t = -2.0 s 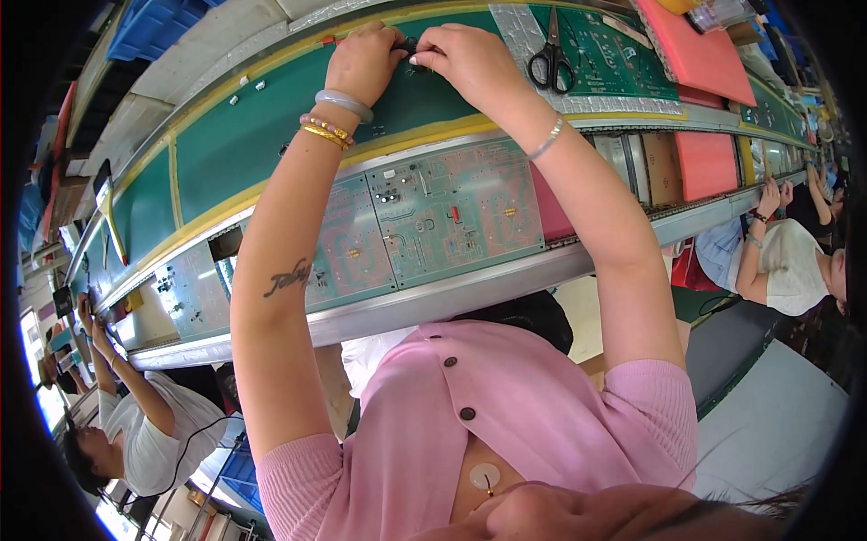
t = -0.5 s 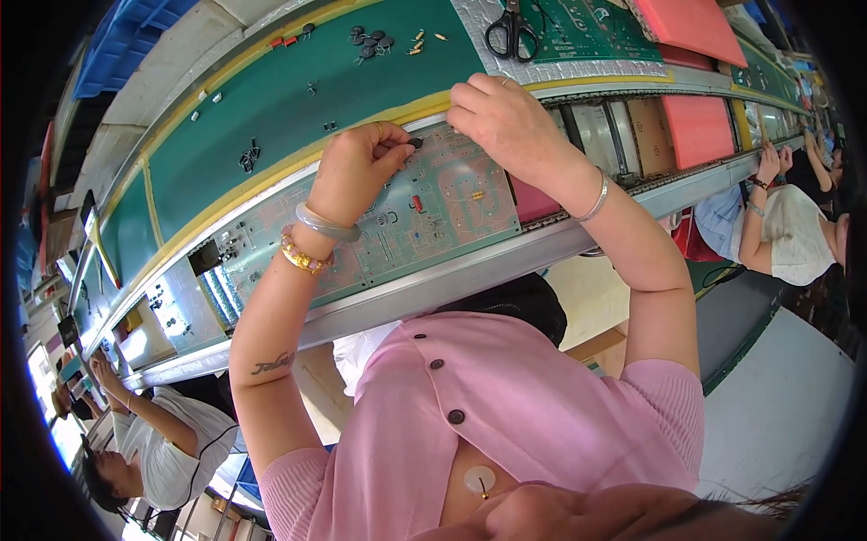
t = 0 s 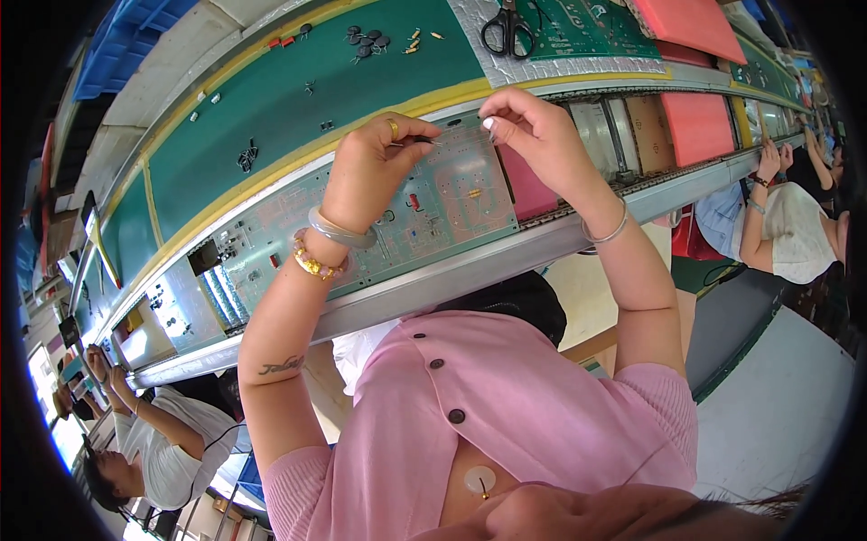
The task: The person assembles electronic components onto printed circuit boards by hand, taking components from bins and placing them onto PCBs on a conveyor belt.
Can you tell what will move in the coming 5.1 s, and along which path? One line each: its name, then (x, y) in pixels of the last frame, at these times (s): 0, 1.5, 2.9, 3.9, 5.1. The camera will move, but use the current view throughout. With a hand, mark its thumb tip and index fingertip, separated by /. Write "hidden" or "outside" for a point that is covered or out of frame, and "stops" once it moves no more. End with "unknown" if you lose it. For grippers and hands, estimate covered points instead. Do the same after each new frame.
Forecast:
black disc component: (484, 128) (455, 122) stops
black disc component: (424, 139) (434, 138) (436, 131) (443, 129) (444, 127)
left hand: (432, 148)/(433, 132) (428, 148)/(426, 135) (424, 140)/(420, 131) (432, 143)/(431, 138) (418, 245)/(420, 234)
right hand: (488, 128)/(482, 120) (482, 131)/(475, 122) (484, 215)/(477, 177) (480, 216)/(477, 186) (490, 206)/(476, 184)

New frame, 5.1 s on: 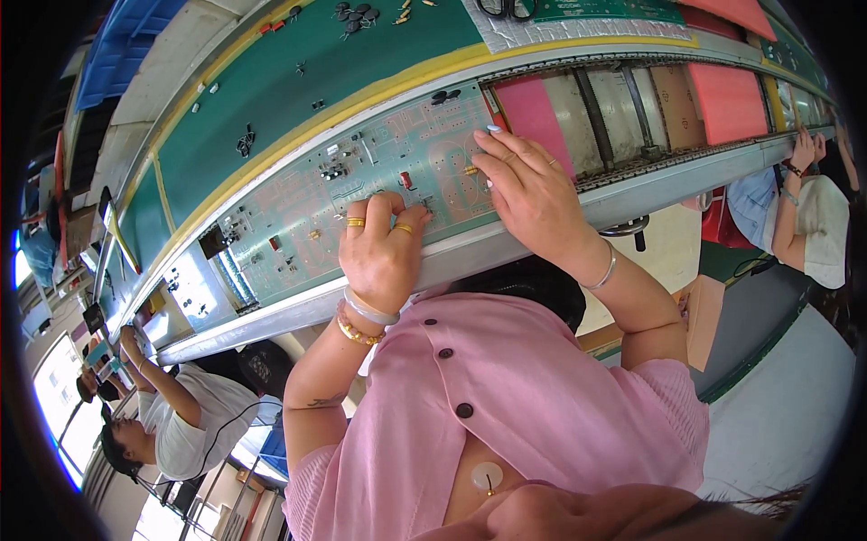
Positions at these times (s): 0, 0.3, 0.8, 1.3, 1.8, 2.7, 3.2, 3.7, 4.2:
black disc component: hidden hidden hidden hidden hidden (384, 19) (416, 80) (395, 165) (302, 171)
black disc component: hidden hidden hidden hidden hidden (358, 20) (371, 28) (293, 167) hidden
left hand: (423, 222)/(423, 211) (424, 240)/(427, 211) (444, 260)/(416, 210) (463, 265)/(423, 215) (417, 244)/(406, 218) (362, 27)/(359, 16) (375, 38)/(376, 24) (304, 174)/(309, 157) (354, 259)/(353, 246)
right hand: (500, 182)/(482, 158) (499, 180)/(484, 159) (495, 179)/(482, 157) (495, 184)/(480, 159) (495, 173)/(479, 151) (394, 23)/(396, 11) (424, 88)/(423, 73) (410, 162)/(406, 149) (313, 172)/(310, 162)

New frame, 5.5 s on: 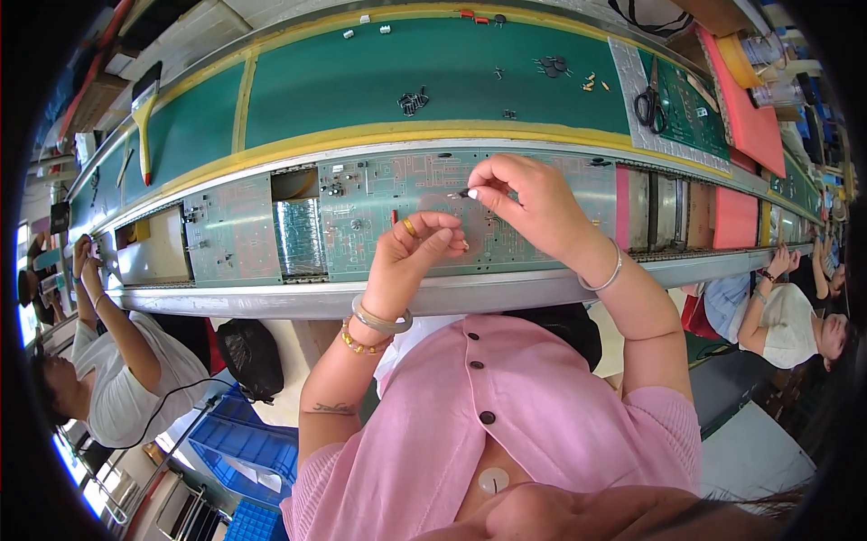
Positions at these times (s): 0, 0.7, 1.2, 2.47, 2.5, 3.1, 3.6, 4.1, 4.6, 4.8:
black disc component: (463, 193) (456, 156) stops
black disc component: hidden (466, 256) (469, 257) (437, 156) stops
left hand: (449, 238)/(461, 225) (461, 264)/(466, 249) (466, 267)/(470, 252) (423, 162)/(420, 155) (422, 163)/(419, 155) (424, 164)/(422, 157) (418, 162)/(416, 154) (402, 150)/(395, 138) (392, 114)/(389, 105) (382, 114)/(381, 105)
right hand: (482, 191)/(484, 183) (468, 163)/(467, 153) (465, 161)/(468, 154) (480, 297)/(472, 278) (480, 298)/(472, 278) (481, 296)/(471, 278) (480, 297)/(472, 279) (480, 295)/(473, 277) (478, 294)/(471, 276) (469, 295)/(463, 274)

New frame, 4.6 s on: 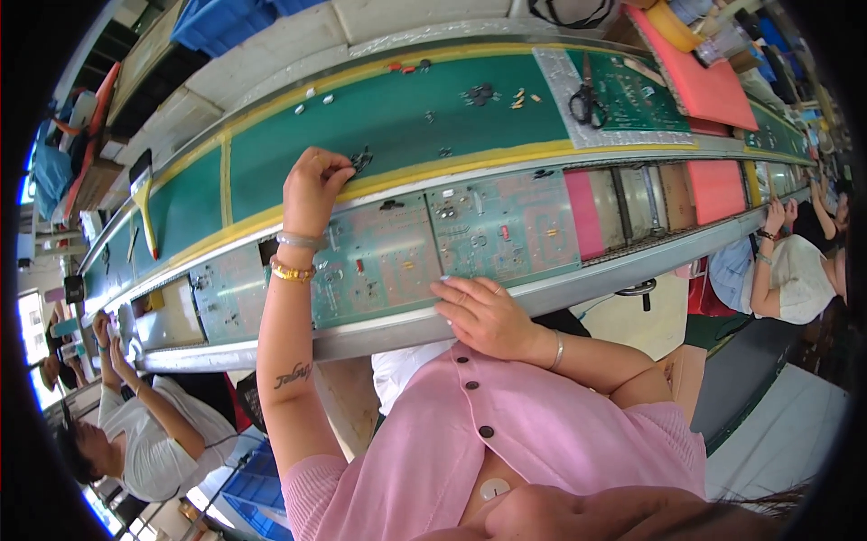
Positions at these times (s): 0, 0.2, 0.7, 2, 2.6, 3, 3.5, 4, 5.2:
small black leaded component: (355, 166) hidden hidden (482, 347) (494, 337) (461, 271) (460, 273) (465, 276) hidden
left hand: (348, 173)/(344, 166) (342, 174)/(339, 166) (318, 173)/(318, 166) (459, 367)/(488, 356) (475, 342)/(491, 339) (452, 275)/(451, 266) (451, 276)/(452, 268) (456, 283)/(459, 274) (363, 202)/(357, 203)
right hand: (454, 321)/(443, 306) (447, 323)/(437, 305) (448, 313)/(442, 303) (489, 358)/(482, 348) (497, 340)/(483, 335) (484, 337)/(488, 298) (483, 330)/(484, 296) (484, 330)/(485, 300) (497, 312)/(495, 300)

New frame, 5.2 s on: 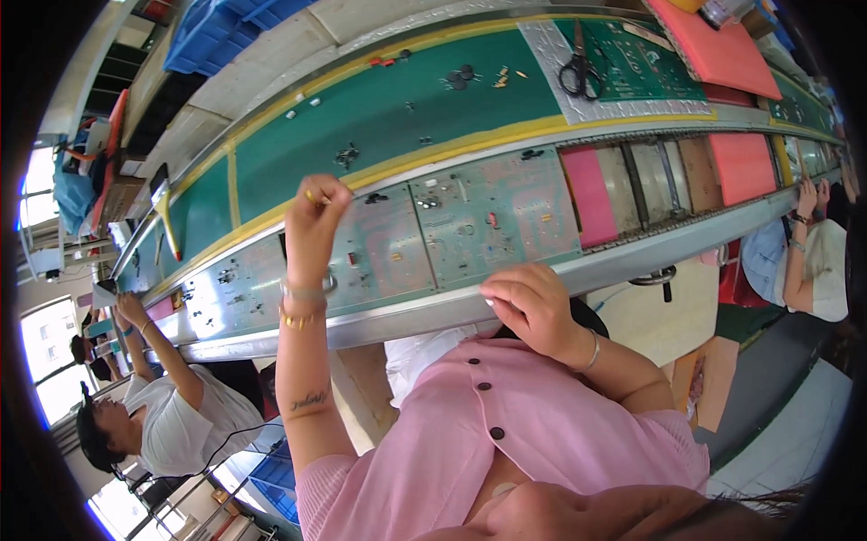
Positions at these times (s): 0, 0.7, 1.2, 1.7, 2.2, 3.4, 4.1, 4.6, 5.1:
small black leaded component: (348, 197) (474, 319) (472, 327) (475, 327) (451, 248) (456, 253) stops
small black leaded component: hidden hidden hidden hidden hidden hidden (331, 168) (468, 295) (468, 320)
left hand: (352, 198)/(348, 200) (474, 331)/(478, 324) (470, 334)/(472, 323) (469, 320)/(468, 312) (445, 253)/(445, 245) (342, 185)/(336, 179) (328, 170)/(321, 167) (449, 293)/(470, 290) (443, 317)/(447, 316)
right hand: (494, 305)/(487, 292) (478, 336)/(484, 317) (480, 338)/(480, 320) (483, 334)/(483, 314) (490, 307)/(484, 279) (498, 300)/(490, 287) (495, 300)/(486, 289) (472, 311)/(476, 290) (463, 334)/(458, 313)

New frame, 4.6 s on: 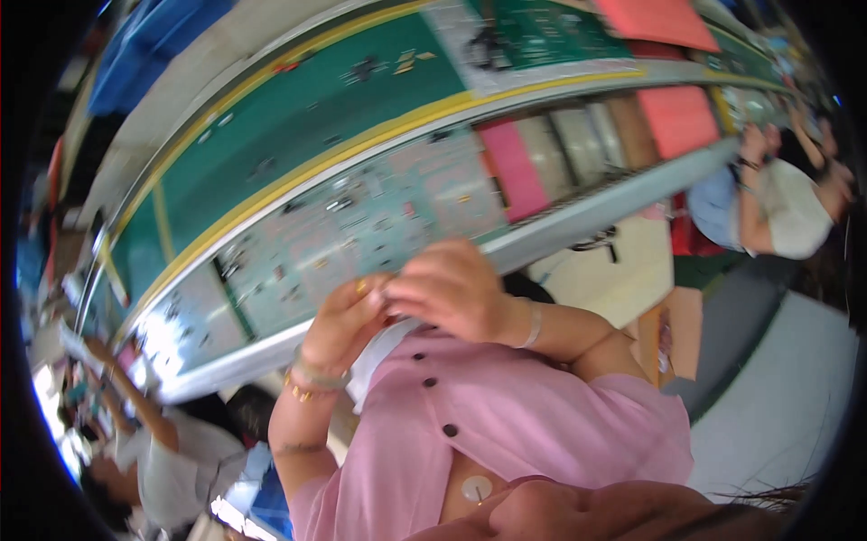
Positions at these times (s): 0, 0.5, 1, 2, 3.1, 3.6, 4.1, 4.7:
green circuit board: (420, 203) (420, 203) (420, 203) (420, 203) (446, 192) (485, 174) stops
green circuit board: (284, 268) (284, 268) (284, 268) (284, 268) (320, 249) (358, 229) stops
small black leaded component: (386, 293) (387, 319) (396, 329) (380, 259) hidden (470, 216) stops
small black leaded component: hidden hidden hidden hidden hidden (261, 181) (379, 330) (376, 332)
left hand: (373, 293)/(397, 287) (376, 318)/(380, 316) (398, 336)/(398, 330) (373, 264)/(371, 255) (275, 296)/(273, 293) (260, 185)/(255, 178) (372, 330)/(390, 324) (376, 332)/(375, 326)
right hand: (400, 308)/(397, 287) (396, 333)/(385, 313) (409, 336)/(406, 325) (425, 303)/(414, 284) (420, 311)/(407, 309) (416, 316)/(404, 316) (393, 340)/(384, 326) (391, 342)/(382, 328)

